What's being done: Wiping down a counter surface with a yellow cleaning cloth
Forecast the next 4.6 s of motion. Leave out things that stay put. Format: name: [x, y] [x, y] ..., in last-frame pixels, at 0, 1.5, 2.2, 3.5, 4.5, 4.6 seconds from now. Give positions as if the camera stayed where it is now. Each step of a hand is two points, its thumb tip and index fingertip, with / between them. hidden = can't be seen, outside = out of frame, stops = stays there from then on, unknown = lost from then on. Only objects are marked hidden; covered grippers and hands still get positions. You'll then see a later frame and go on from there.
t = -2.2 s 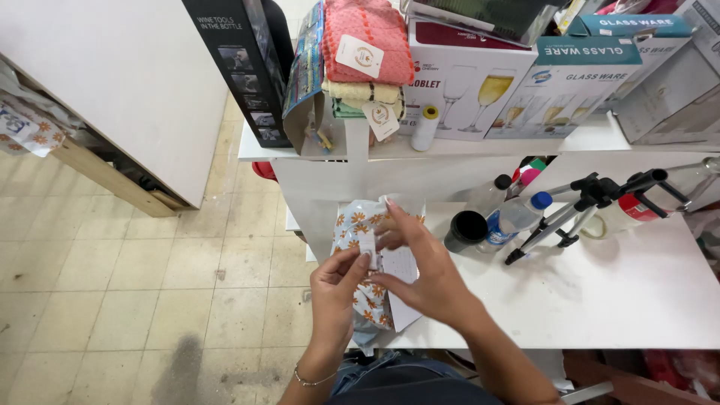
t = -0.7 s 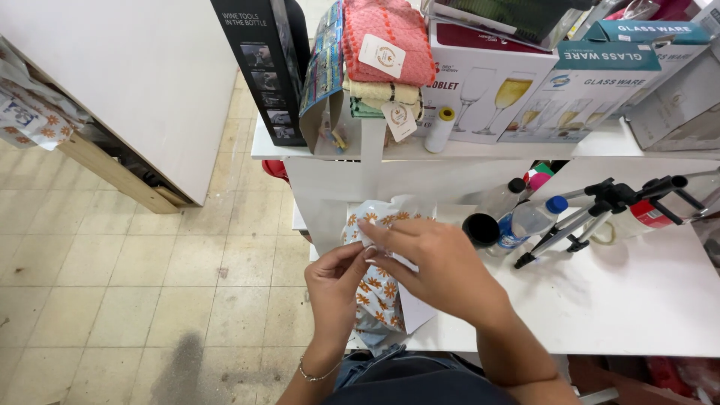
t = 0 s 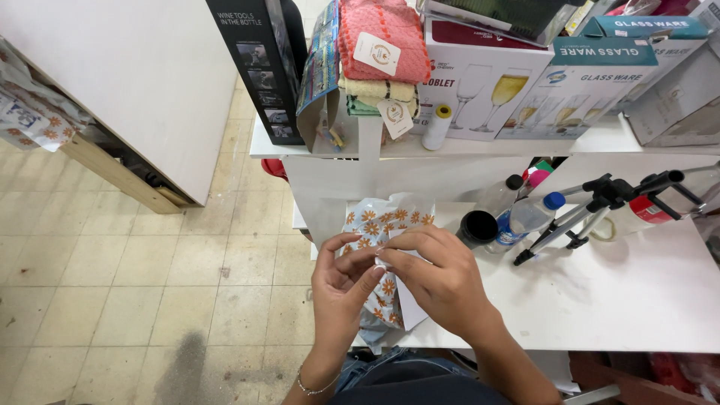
small white strip of label paper: [380, 259] [385, 261] [375, 263] [384, 277] stops
left hand: [382, 268]/[359, 240] [380, 280]/[377, 247] [372, 268]/[361, 257] [379, 283]/[376, 271] [378, 281]/[374, 267] [376, 287]/[370, 271]
right hand: [391, 260]/[381, 254] [381, 267]/[429, 180] [367, 271]/[397, 195] [391, 279]/[373, 261] [389, 268]/[410, 265] [389, 270]/[402, 268]

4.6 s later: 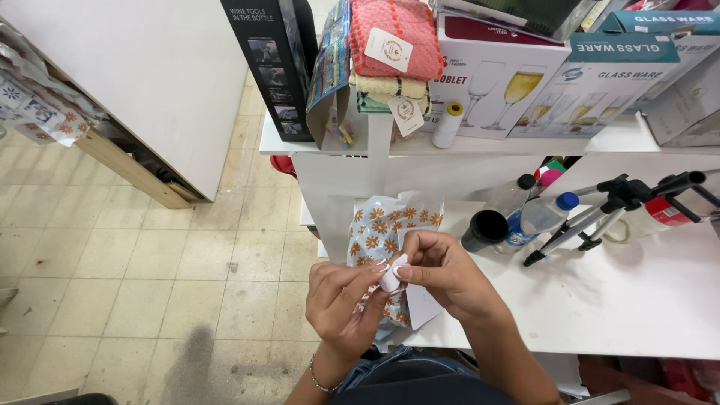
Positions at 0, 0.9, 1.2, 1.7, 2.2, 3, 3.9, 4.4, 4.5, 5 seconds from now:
small white strip of label paper: [394, 273] [397, 274] [402, 259] [396, 270] [402, 256] [402, 262] [389, 265] [395, 255] stops
left hand: [385, 287]/[379, 271] [393, 279]/[390, 265] [402, 266]/[393, 251] [396, 264]/[391, 264] [398, 260]/[402, 250] [396, 266]/[399, 255] [393, 262]/[386, 254] [389, 258]/[391, 249] [386, 258]/[390, 250] [391, 256]/[387, 245]
right hand: [397, 271]/[411, 268] [404, 271]/[415, 271] [407, 260]/[418, 260] [394, 276]/[404, 263] [399, 267]/[400, 262] [397, 273]/[392, 263] [395, 269]/[393, 258] [392, 263]/[387, 259] [391, 264]/[385, 259] [393, 258]/[386, 251]

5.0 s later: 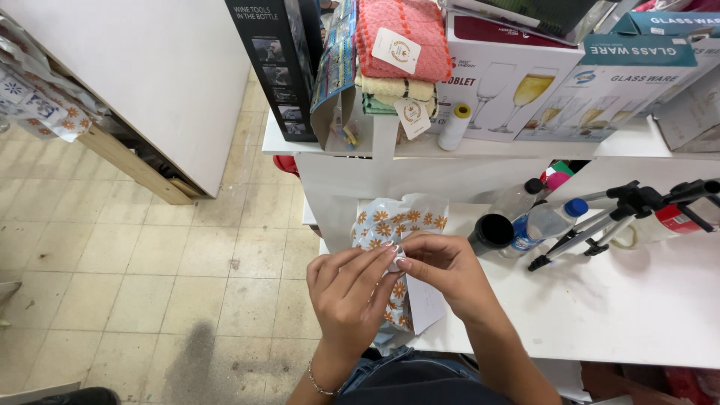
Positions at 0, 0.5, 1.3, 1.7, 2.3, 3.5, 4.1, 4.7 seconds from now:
small white strip of label paper: [396, 261] [392, 269] [392, 263] [382, 246] [382, 245] [373, 239] [364, 236] [386, 250]
left hand: [397, 263]/[393, 252] [397, 273]/[388, 259] [397, 270]/[387, 253] [368, 251]/[374, 234] [373, 252]/[382, 236] [360, 244]/[384, 234] [357, 244]/[369, 235] [391, 255]/[384, 242]
right hand: [399, 264]/[391, 256] [400, 265]/[390, 265] [402, 262]/[406, 256] [420, 241]/[427, 244] [388, 251]/[391, 253] [382, 256]/[377, 252] [372, 249]/[371, 253] [390, 253]/[394, 256]

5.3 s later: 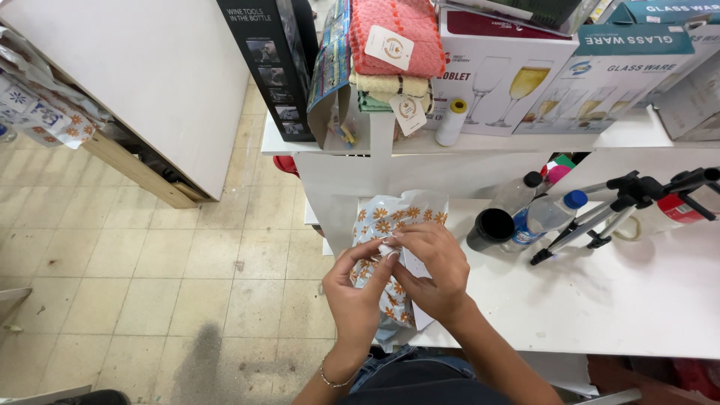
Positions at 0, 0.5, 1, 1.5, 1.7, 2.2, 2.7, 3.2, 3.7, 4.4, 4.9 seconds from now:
small white strip of label paper: [387, 250] [431, 261] [493, 297] [537, 315] [532, 310] [497, 282] [467, 272] [379, 304] outside outside outside
left hand: [392, 256]/[383, 241] [428, 267]/[427, 249] [491, 295]/[486, 292] [535, 315]/[529, 309] [526, 302]/[522, 298] [494, 264]/[506, 271] [454, 270]/[459, 261] [380, 308]/[370, 287] outside outside outside
right hand: [390, 252]/[397, 239] [427, 261]/[436, 255] [491, 296]/[498, 281] [543, 314]/[547, 302] [535, 309]/[547, 294] [504, 292]/[512, 269] [467, 276]/[468, 258] [380, 312]/[373, 288] outside outside outside

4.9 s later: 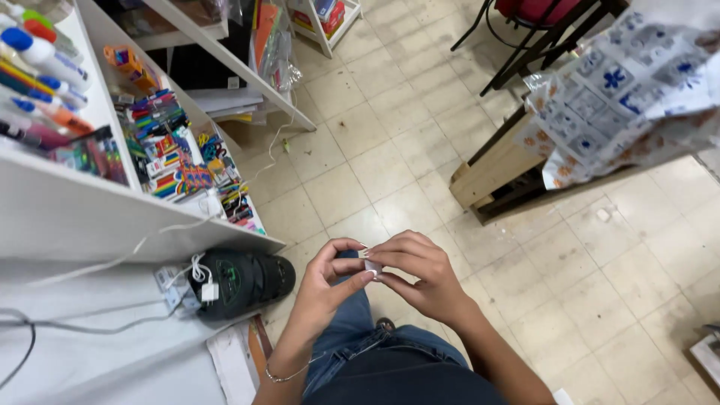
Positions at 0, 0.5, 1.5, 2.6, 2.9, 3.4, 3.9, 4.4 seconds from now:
small white strip of label paper: [372, 267] outside outside outside outside outside hidden hidden
left hand: [372, 273]/[362, 250] outside outside outside outside outside outside outside
right hand: [370, 275]/[367, 260] outside outside outside outside outside outside outside

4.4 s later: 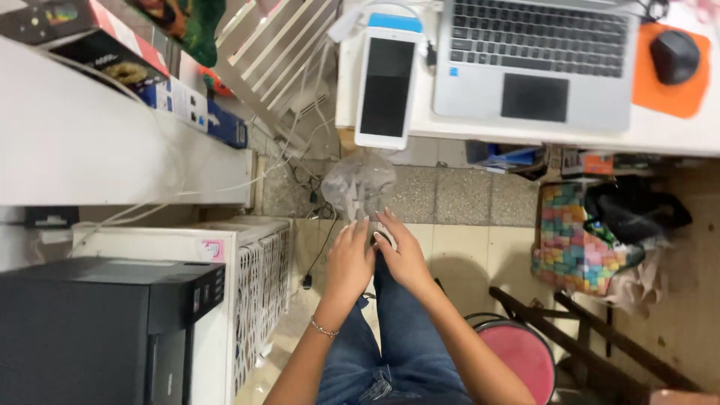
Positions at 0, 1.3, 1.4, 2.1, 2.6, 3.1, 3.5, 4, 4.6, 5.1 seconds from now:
left hand: [374, 249]/[367, 220] outside outside outside outside outside outside outside outside outside
right hand: [376, 236]/[375, 214] outside outside outside outside outside outside outside outside outside

